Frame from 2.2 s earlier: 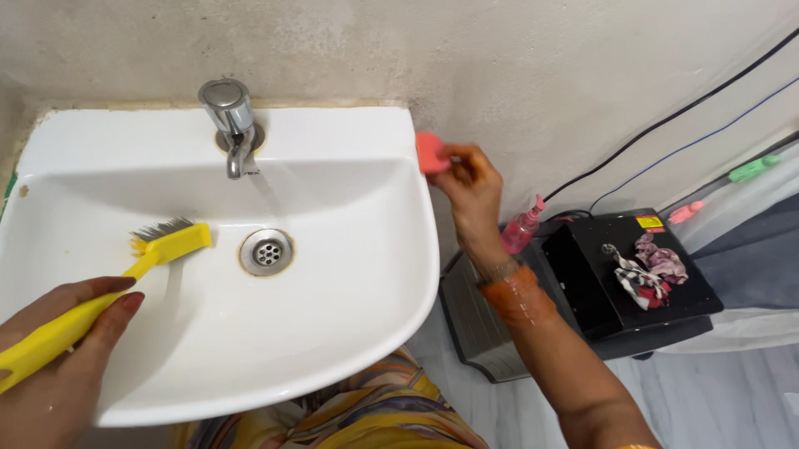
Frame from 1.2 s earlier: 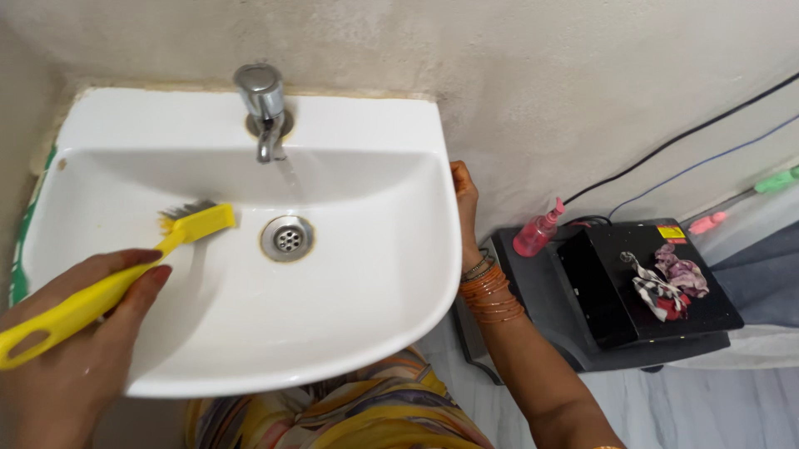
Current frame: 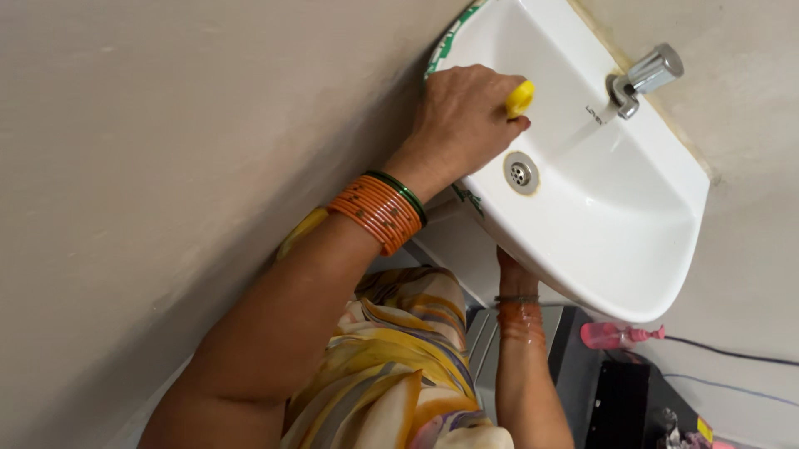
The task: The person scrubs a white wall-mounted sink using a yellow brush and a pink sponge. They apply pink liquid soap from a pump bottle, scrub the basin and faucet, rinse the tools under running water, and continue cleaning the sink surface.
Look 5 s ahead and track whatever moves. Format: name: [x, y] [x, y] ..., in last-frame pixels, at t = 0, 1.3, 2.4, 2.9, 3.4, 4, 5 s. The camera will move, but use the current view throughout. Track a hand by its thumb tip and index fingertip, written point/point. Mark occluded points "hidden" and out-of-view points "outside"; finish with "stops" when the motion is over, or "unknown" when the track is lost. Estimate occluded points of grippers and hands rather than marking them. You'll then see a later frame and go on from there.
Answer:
yellow scrub brush: [518, 100] [508, 114] hidden hidden hidden [490, 131] [480, 143]
pink sponge: hidden hidden [579, 364] hidden hidden outside [766, 366]
pink soap pump bottle: [614, 334] [614, 334] [614, 334] [608, 350] [603, 351] [775, 360] [722, 323]
right hand: [548, 217]/[530, 199] [432, 163]/[415, 145] [611, 373]/[593, 360] [595, 344]/[629, 362] [591, 344]/[615, 345] [747, 389]/outside [700, 354]/outside

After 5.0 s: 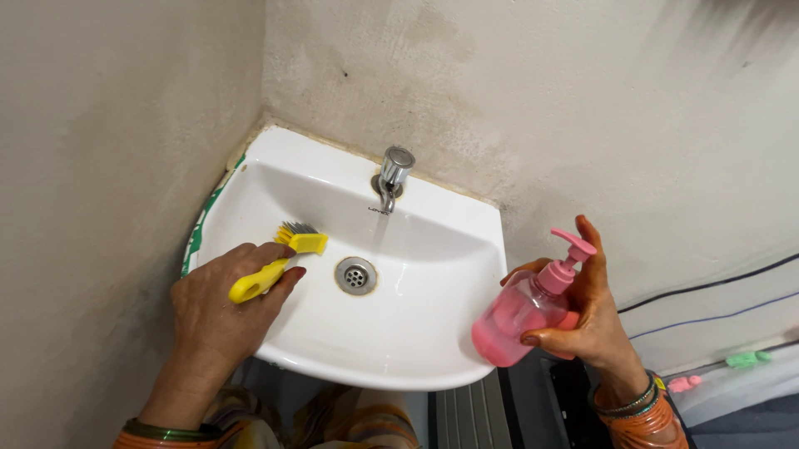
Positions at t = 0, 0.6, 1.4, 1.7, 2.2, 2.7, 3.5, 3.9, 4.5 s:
yellow scrub brush: [281, 264] [281, 264] [285, 258] [288, 257] [255, 231] stops
pink sponge: [566, 327] [568, 331] [579, 344] [564, 357] [493, 281] [495, 226] [466, 204] [589, 268] [636, 326]
pink soap pump bottle: [524, 309] [523, 319] [529, 342] [517, 370] [445, 300] [451, 214] [422, 190] [542, 253] [579, 307]
left hand: [300, 273]/[286, 258] [302, 273]/[286, 256] [306, 268]/[290, 250] [309, 262]/[292, 246] [286, 239]/[273, 227] stops
right hand: [525, 341]/[568, 221] [522, 353]/[578, 235] [547, 358]/[542, 245] [539, 393]/[512, 279] [467, 321]/[418, 205] [445, 223]/[430, 110] [410, 194]/[404, 78] [539, 252]/[542, 153] [585, 302]/[586, 202]

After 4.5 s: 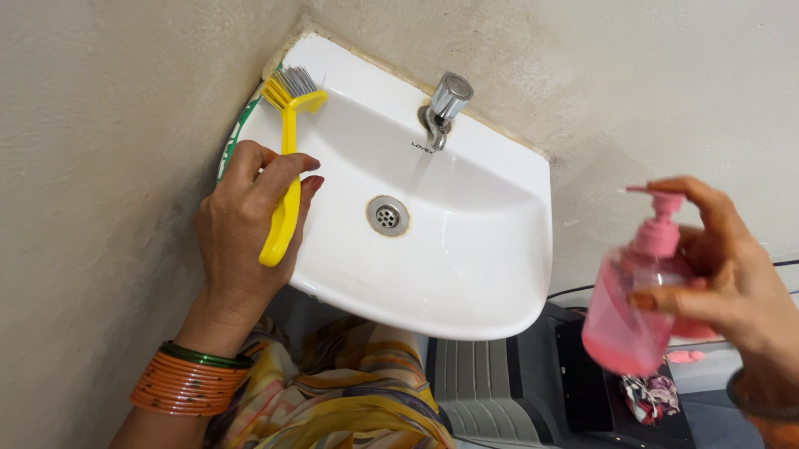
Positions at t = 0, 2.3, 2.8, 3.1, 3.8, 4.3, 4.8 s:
yellow scrub brush: [288, 168] [278, 159] [299, 204] [298, 209] [285, 207] stops
pink sponge: [693, 324] hidden [468, 424] [503, 340] [555, 208] [508, 177] [451, 154]
pink soap pump bottle: [637, 297] [589, 314] [576, 339] stops
left hand: [321, 185]/[310, 167] [255, 217]/[251, 211] [318, 212]/[316, 195] [319, 218]/[312, 200] [312, 217]/[298, 200] stops
right hand: [637, 291]/[660, 182] [549, 317]/[578, 318] [489, 390]/[471, 390] [530, 344]/[505, 321] [559, 222]/[577, 188] [511, 182]/[508, 180] [453, 163]/[452, 155]

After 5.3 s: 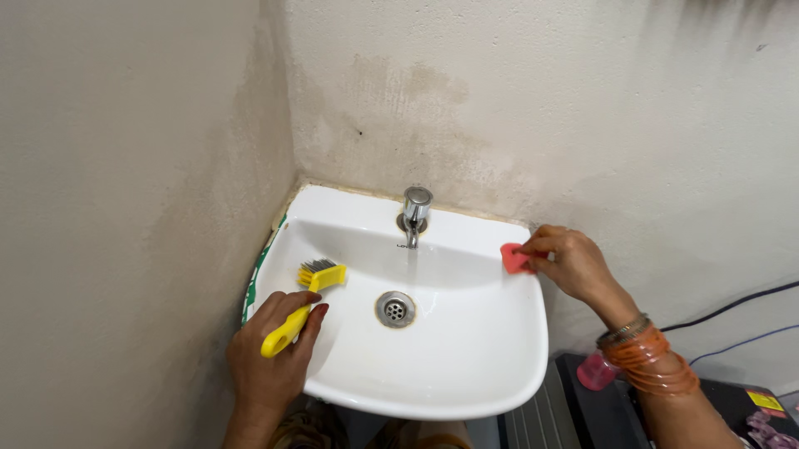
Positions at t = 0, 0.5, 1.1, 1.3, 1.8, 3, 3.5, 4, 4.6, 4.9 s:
pink sponge: [514, 258] [435, 225] [528, 273] [535, 323] [504, 265] [479, 291] [519, 351] [459, 293] [442, 339] [414, 299]
right hand: [526, 263]/[524, 258] [438, 226]/[434, 221] [534, 279]/[534, 271] [550, 333]/[544, 317] [508, 262]/[504, 254] [480, 288]/[490, 290] [533, 355]/[520, 353] [465, 294]/[465, 291] [449, 341]/[442, 339] [421, 295]/[419, 291]

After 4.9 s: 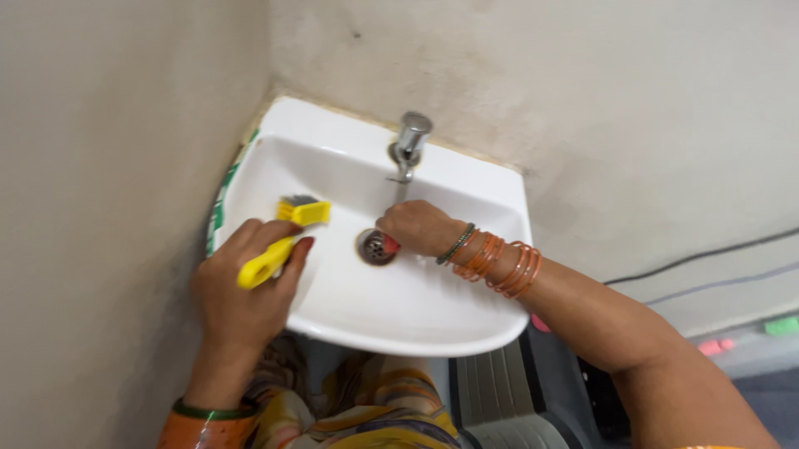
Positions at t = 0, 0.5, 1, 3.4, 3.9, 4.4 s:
yellow scrub brush: [285, 243] [274, 243] [252, 239] hidden hidden [189, 263]
pink sponge: [390, 243] [361, 314] [361, 318] [409, 350] [403, 350] [409, 345]
left hand: [310, 243]/[295, 231] [293, 242]/[282, 230] [276, 239]/[261, 234] unknown
right hand: [398, 240]/[396, 235] [371, 317]/[369, 316] [373, 315]/[367, 314] [410, 347]/[422, 363] [406, 349]/[418, 364] [413, 346]/[422, 360]

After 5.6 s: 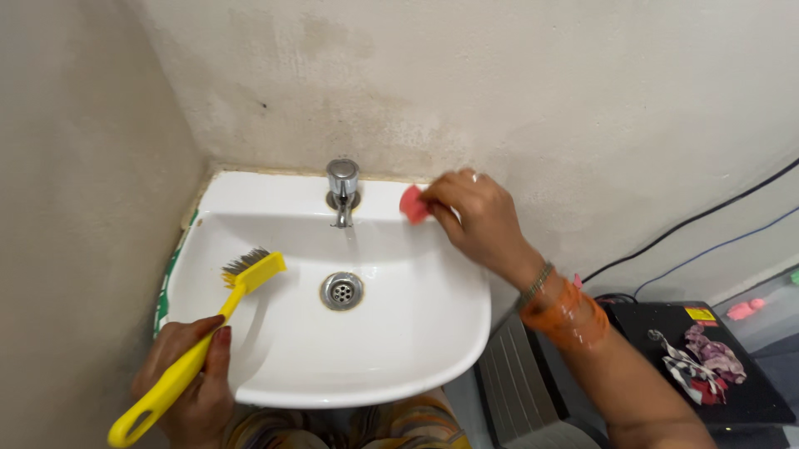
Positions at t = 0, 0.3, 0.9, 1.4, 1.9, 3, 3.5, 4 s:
pink sponge: [413, 203] [397, 198] [366, 189] [377, 186] [428, 229] [296, 186] [311, 211] [225, 195]
right hand: [430, 205]/[427, 204] [404, 204]/[402, 196] [375, 200]/[372, 201] [385, 191]/[377, 186] [441, 230]/[435, 233] [291, 179]/[301, 181] [322, 200]/[316, 208] [236, 189]/[222, 186]

